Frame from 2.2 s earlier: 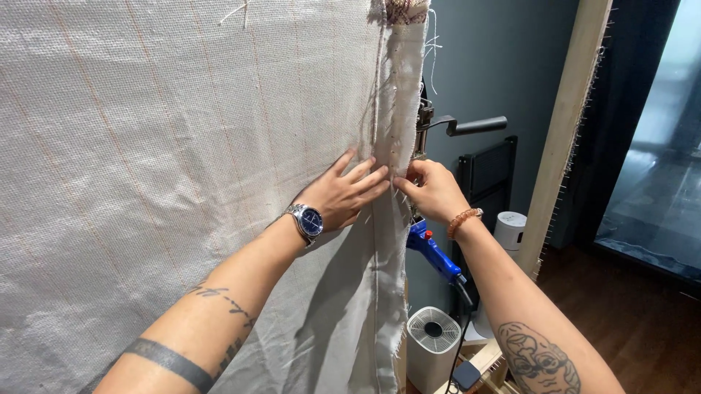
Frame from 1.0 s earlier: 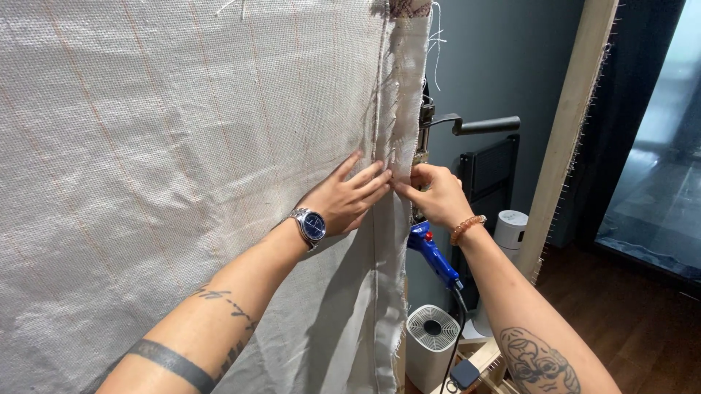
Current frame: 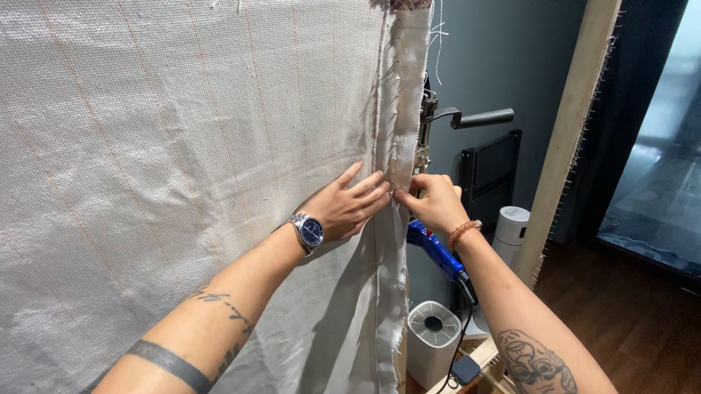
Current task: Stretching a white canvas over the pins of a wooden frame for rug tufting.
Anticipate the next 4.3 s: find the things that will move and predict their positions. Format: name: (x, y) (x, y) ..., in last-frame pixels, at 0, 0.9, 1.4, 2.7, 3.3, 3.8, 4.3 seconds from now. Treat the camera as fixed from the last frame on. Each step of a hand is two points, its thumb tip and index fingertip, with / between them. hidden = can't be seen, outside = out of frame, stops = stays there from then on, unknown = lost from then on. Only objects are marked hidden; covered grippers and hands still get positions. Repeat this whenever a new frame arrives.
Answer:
white tufting canvas: (208, 192) (205, 197) (208, 199) (204, 203) (203, 209) (205, 215) (209, 219)
left hand: (360, 224)/(388, 197) (363, 232)/(384, 204) (363, 240)/(386, 213) (364, 257)/(382, 227) (365, 266)/(381, 235) (366, 273)/(380, 243) (361, 282)/(378, 249)
right hand: (392, 193)/(401, 195) (389, 205)/(401, 207) (396, 219)/(408, 218) (391, 227)/(402, 237) (389, 237)/(401, 244) (388, 247)/(402, 247) (394, 243)/(406, 238)

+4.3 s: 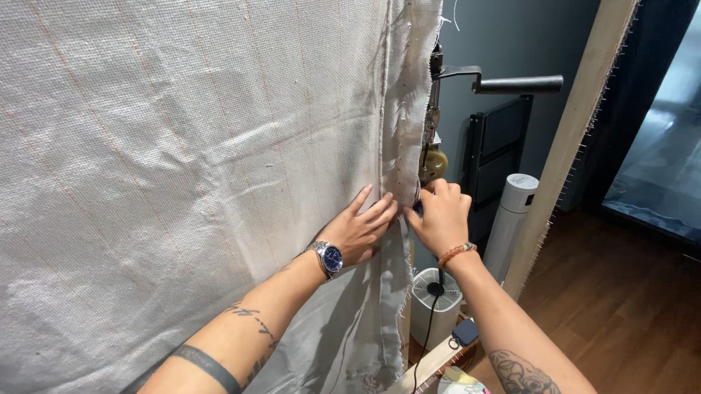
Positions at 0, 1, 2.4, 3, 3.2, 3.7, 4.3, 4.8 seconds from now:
white tufting canvas: (212, 188) (216, 209) (232, 231) (235, 234) (234, 234) (235, 234) (235, 237) (236, 241)
left hand: (372, 251)/(390, 218) (395, 230)/(396, 224) (403, 237)/(396, 236) (404, 239)/(397, 235) (403, 240)/(396, 236) (403, 245)/(395, 241) (400, 254)/(395, 250) (401, 260)/(395, 255)
right hand: (406, 212)/(419, 206) (400, 225)/(398, 223) (408, 242)/(410, 242) (411, 242)/(409, 243) (410, 239)/(411, 244) (408, 247)/(411, 248) (407, 260)/(410, 260) (409, 259)/(412, 264)

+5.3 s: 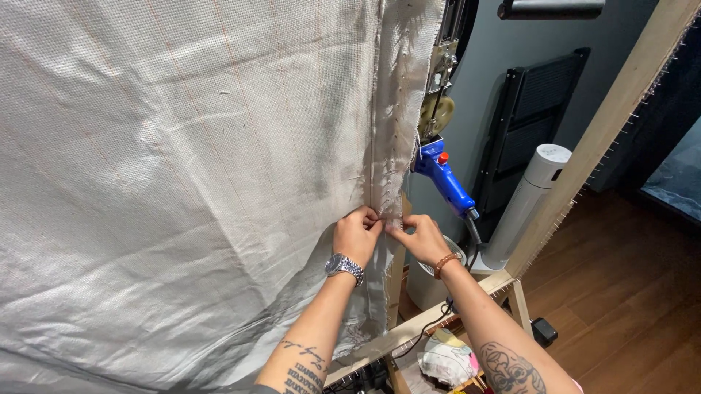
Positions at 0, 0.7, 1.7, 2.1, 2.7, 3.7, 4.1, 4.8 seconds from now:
white tufting canvas: (205, 184) (206, 186) (214, 188) (216, 184) (224, 167) (213, 183) (203, 196) (210, 196)
left hand: (380, 224)/(376, 221) (380, 231)/(374, 229) (376, 245)/(368, 246) (374, 246)/(369, 247) (374, 243)/(368, 244) (375, 239)/(366, 239) (375, 243)/(366, 246) (378, 246)/(371, 247)
right hand: (387, 229)/(395, 237) (383, 238)/(394, 244) (385, 246)/(398, 255) (386, 248)/(401, 255) (384, 246)/(393, 255) (385, 245)/(397, 254) (385, 245)/(394, 254) (388, 249)/(397, 256)

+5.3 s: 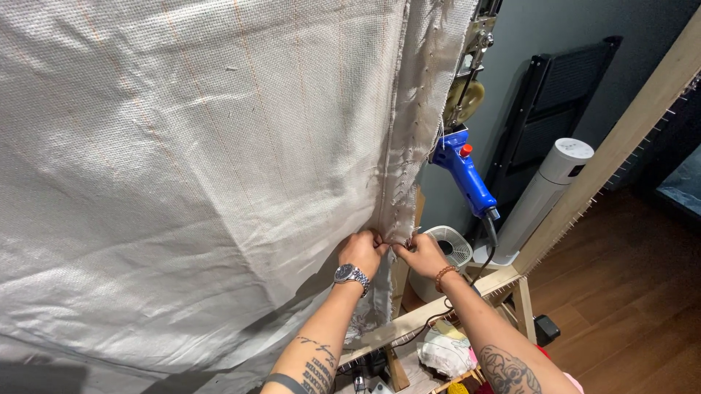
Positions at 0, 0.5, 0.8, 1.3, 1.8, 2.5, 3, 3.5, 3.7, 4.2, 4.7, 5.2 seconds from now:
white tufting canvas: (211, 182) (217, 180) (220, 176) (230, 171) (237, 191) (252, 203) (254, 207) (257, 216) (259, 217) (264, 220) stops
left hand: (384, 247)/(379, 246) (381, 253)/(374, 255) (382, 253)/(374, 253) (385, 247)/(378, 249) (388, 255)/(380, 255) (390, 256)/(382, 256) (390, 259)/(382, 259) (386, 263)/(381, 259) (385, 265)/(379, 260) (388, 266)/(381, 266) (387, 269)/(380, 267) (386, 273)/(380, 273)
right hand: (395, 250)/(406, 258) (392, 255)/(403, 265) (386, 255)/(398, 264) (386, 256)/(396, 259) (393, 258)/(397, 259) (392, 259)/(399, 262) (391, 265)/(393, 266) (392, 265)/(394, 268) (393, 263)/(394, 267) (390, 270)/(391, 272) stops

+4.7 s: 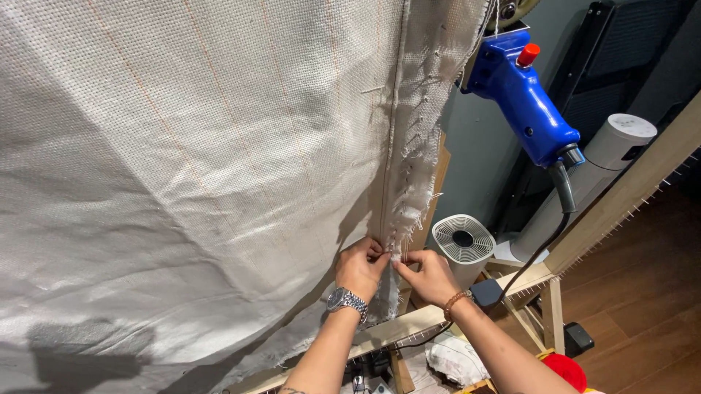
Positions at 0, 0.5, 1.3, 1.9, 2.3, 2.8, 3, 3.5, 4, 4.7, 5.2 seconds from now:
white tufting canvas: (219, 178) (223, 182) (225, 183) (229, 185) (234, 185) (237, 185) (239, 185) (243, 189) (246, 190) (251, 195) (252, 197)
left hand: (389, 256)/(380, 254) (388, 263)/(380, 262) (388, 262)/(379, 262) (384, 270)/(374, 268) (384, 272)/(373, 273) (382, 272)/(372, 277) (380, 276)/(371, 278) (381, 279)/(371, 279) (382, 280)/(369, 282) (380, 284)/(369, 282) (379, 285)/(368, 279)
right hand: (394, 263)/(395, 265) (396, 259)/(400, 267) (392, 274)/(394, 274) (391, 276)/(397, 282) (391, 273)/(397, 281) (387, 276)/(397, 285) (386, 277)/(401, 290) (387, 276)/(404, 291) (385, 284)/(403, 296) stops

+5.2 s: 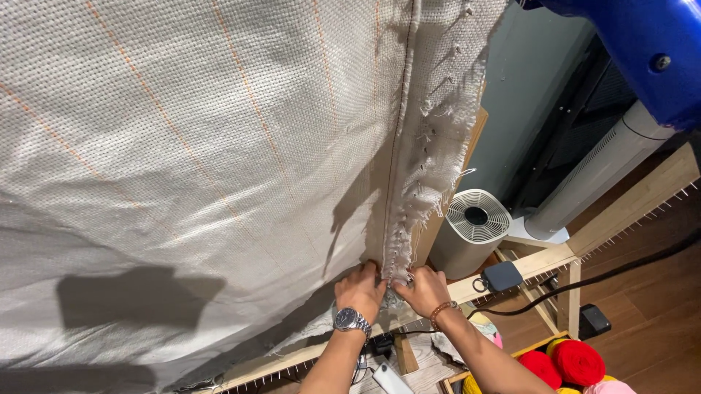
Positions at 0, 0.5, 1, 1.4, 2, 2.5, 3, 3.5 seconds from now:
white tufting canvas: (230, 175) (230, 178) (230, 187) (232, 192) (238, 198) stops
left hand: (386, 282)/(373, 274) (385, 283)/(373, 272) (386, 291)/(371, 271) (386, 293)/(371, 271) stops
right hand: (393, 284)/(414, 294) (392, 281)/(412, 296) (386, 292)/(404, 307) (390, 293)/(411, 305) (392, 301)/(408, 307) (396, 307)/(406, 310) (394, 297)/(406, 298) (386, 307)/(398, 311)

